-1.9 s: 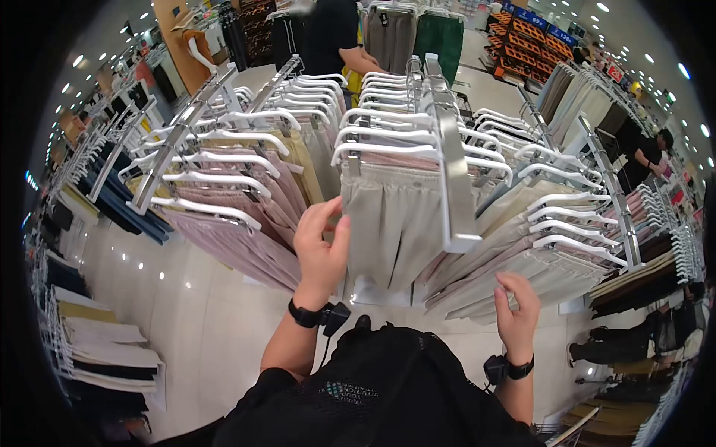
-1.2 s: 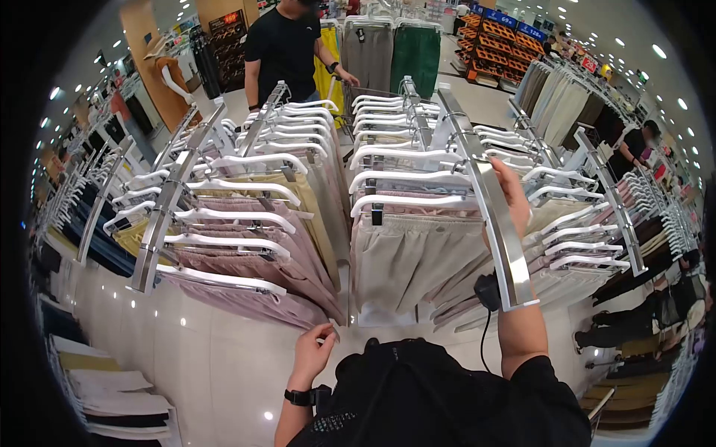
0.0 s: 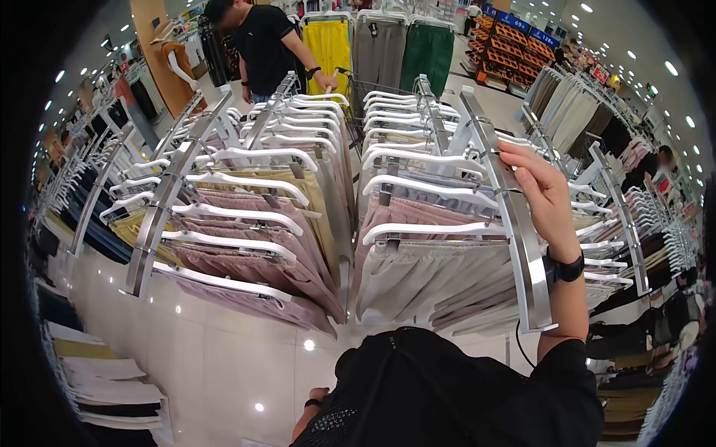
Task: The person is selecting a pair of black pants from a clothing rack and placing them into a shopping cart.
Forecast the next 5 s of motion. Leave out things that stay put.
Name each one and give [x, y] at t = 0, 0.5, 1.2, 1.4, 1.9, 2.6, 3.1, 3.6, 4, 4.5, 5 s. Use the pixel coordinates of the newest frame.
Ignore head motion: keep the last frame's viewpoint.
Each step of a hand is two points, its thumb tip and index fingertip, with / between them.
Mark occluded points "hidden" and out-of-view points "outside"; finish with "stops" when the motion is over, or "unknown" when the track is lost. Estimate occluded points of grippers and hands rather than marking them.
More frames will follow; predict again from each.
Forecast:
left hand: [335, 394]/[330, 390] [326, 343]/[326, 345] [315, 363]/[315, 366] [260, 338]/[267, 340] [123, 307]/[114, 271] [142, 280]/[126, 268] [141, 282]/[126, 270] [241, 373]/[224, 351] [248, 411]/[245, 411] [220, 354]/[220, 356] [164, 268]/[167, 272]
right hand: [518, 168]/[505, 154] [494, 127]/[483, 120] [577, 335]/[558, 297] [542, 346]/[542, 305] [547, 319]/[534, 307] [539, 303]/[527, 289] [533, 332]/[555, 290] [400, 444]/[403, 443] [387, 442]/[389, 444] [319, 347]/[323, 340] [168, 307]/[171, 288]

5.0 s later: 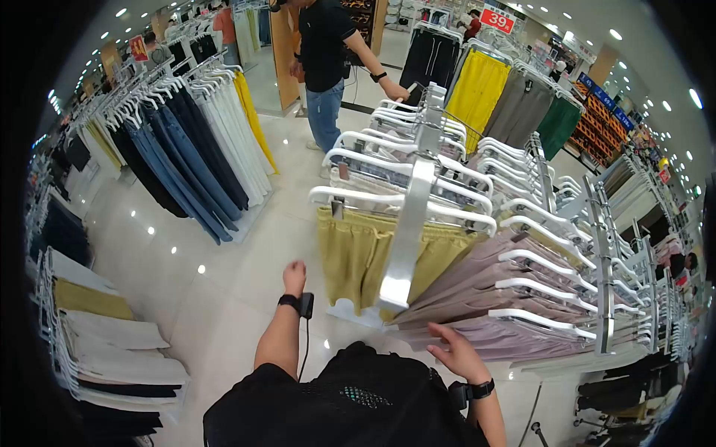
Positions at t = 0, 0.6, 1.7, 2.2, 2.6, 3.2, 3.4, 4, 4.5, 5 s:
left hand: [301, 265]/[303, 269] [324, 202]/[330, 196] [340, 159]/[349, 160] [337, 168]/[344, 169] [337, 170]/[345, 169] [302, 233]/[307, 240] [322, 276]/[324, 279] [398, 293]/[397, 293] [576, 353]/[579, 313] [621, 360]/[615, 326]
right hand: [430, 349]/[433, 325] [432, 201]/[438, 157] [383, 316]/[351, 294] [380, 309]/[351, 297] [380, 313]/[355, 297] [379, 307]/[356, 299] [379, 308]/[359, 300] [487, 366]/[489, 355] [589, 370]/[589, 365] [590, 361]/[589, 356]

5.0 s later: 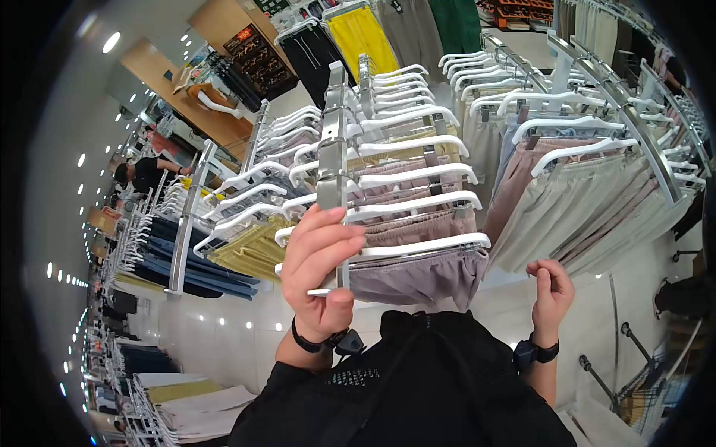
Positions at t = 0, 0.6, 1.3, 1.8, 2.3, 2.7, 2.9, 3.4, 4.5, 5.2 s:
left hand: [360, 305]/[358, 236] [354, 282]/[349, 240] [345, 275]/[351, 244] [351, 279]/[352, 245] [361, 287]/[361, 253] [359, 300]/[359, 255] [358, 300]/[358, 254] [354, 291]/[356, 251] [329, 298]/[344, 243] [326, 294]/[339, 250]
right hand: [541, 269]/[537, 262] [472, 203]/[464, 186] [465, 205]/[453, 195] [449, 178]/[437, 165] [457, 150]/[448, 129] [438, 146]/[430, 140] [440, 144]/[431, 138] [455, 122]/[451, 108] [514, 333]/[513, 335] [509, 355]/[509, 356]

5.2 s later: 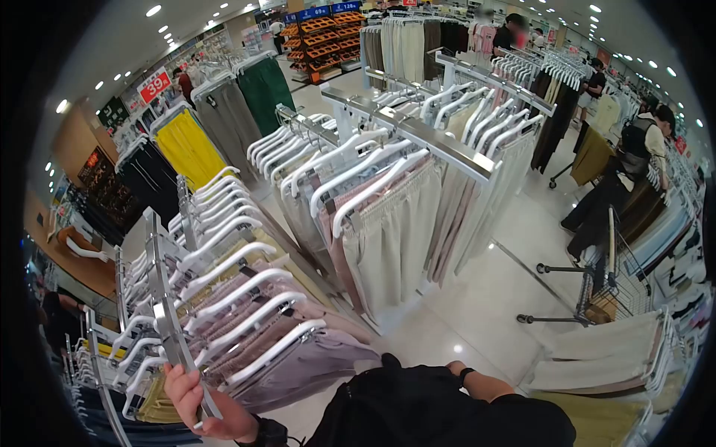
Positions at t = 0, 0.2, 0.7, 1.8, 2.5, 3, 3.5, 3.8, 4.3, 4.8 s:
cream pants on white hanger: [394, 237] [394, 237] [394, 237] [394, 237] [435, 186] [450, 179] [457, 178] [467, 179] [471, 164] [471, 164]
left hand: [203, 423]/[197, 388] [203, 423]/[197, 385] [208, 427]/[201, 390] [375, 381]/[352, 372] [405, 145]/[397, 148] [424, 146]/[418, 150] [428, 149]/[418, 152] [431, 142]/[423, 147] [432, 141]/[420, 143] [472, 179]/[461, 171]
right hand: [441, 369]/[443, 369] [443, 380]/[444, 379] [470, 433]/[472, 429] [525, 373]/[523, 373] [532, 327]/[530, 327] [529, 267]/[526, 267] [527, 254]/[525, 255] [527, 255]/[526, 257] [525, 221]/[522, 222] [535, 121]/[530, 121]

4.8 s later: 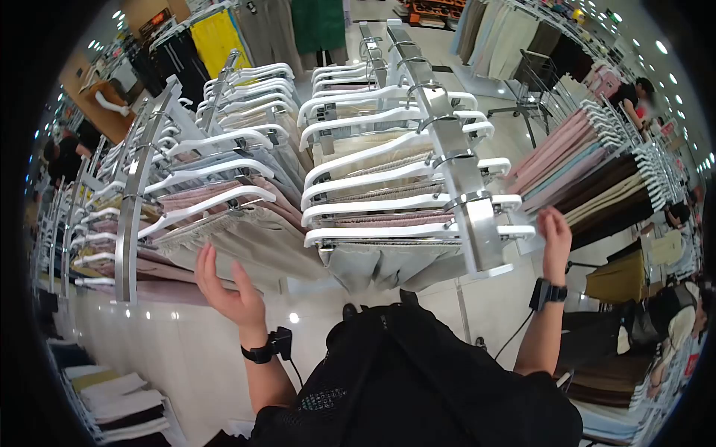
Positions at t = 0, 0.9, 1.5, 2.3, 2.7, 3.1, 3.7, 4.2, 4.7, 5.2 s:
light grey pants on white hanger: [397, 259] [397, 259] [438, 257] [440, 258] [438, 263] [438, 261] [447, 260] [451, 262] [454, 260] [458, 264]
beige pants on white hanger: [386, 165] [439, 157] [443, 166] [442, 159] [438, 151] [438, 151] [438, 151] [438, 151] [438, 151] [398, 160]
left hand: [231, 265]/[211, 250] [327, 283]/[316, 274] [406, 230]/[392, 204] [408, 255]/[398, 241] [417, 252]/[399, 234] [416, 251]/[399, 248] [408, 255]/[399, 248] [418, 256]/[397, 252] stops
right hand: [548, 217]/[544, 210] [492, 155]/[484, 138] [479, 150]/[471, 148] [485, 135]/[475, 131] [465, 97]/[458, 83] [452, 93]/[447, 90] [472, 112]/[465, 103] [467, 133]/[456, 130] [464, 120]/[458, 115] [478, 137]/[471, 125]

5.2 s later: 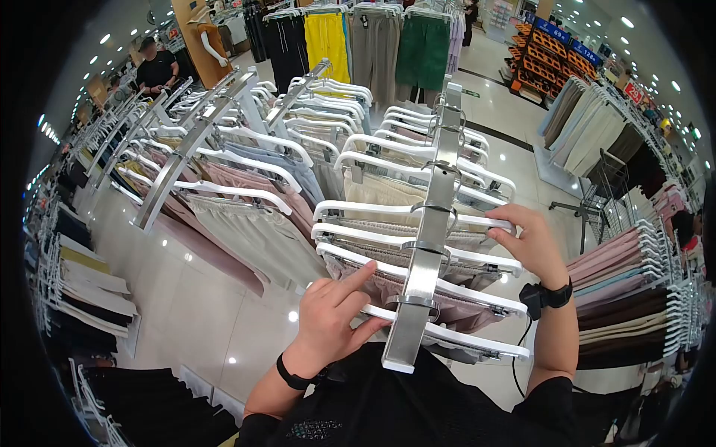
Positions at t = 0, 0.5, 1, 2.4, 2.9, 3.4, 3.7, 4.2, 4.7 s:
light grey pants on white hanger: [439, 341] [441, 341] [439, 343] [407, 350] [396, 352] [396, 350] [396, 353] [390, 346] [388, 336]
pink pants on white hanger: [447, 307] [447, 307] [447, 307] [447, 307] [392, 306] [388, 304] [382, 295] [370, 297] [370, 297]
taupe pants on white hanger: [453, 272] [453, 272] [453, 272] [386, 252] [380, 245] stops
beige pants on white hanger: [403, 226] [402, 223] [398, 215] [386, 213] stops
left hand: [381, 320]/[359, 309] [381, 320]/[357, 310] [382, 320]/[357, 309] [366, 338]/[345, 330] [376, 340]/[344, 328] [372, 342]/[342, 329] [370, 344]/[343, 332] [366, 336]/[353, 319] [349, 318]/[339, 301]
right hand: [494, 231]/[492, 217] [482, 234]/[480, 221] [482, 224]/[482, 218] [498, 262]/[492, 249] [503, 305]/[506, 282] [489, 303]/[490, 293] [487, 297]/[489, 285] [497, 382]/[499, 339] [487, 347]/[488, 324]

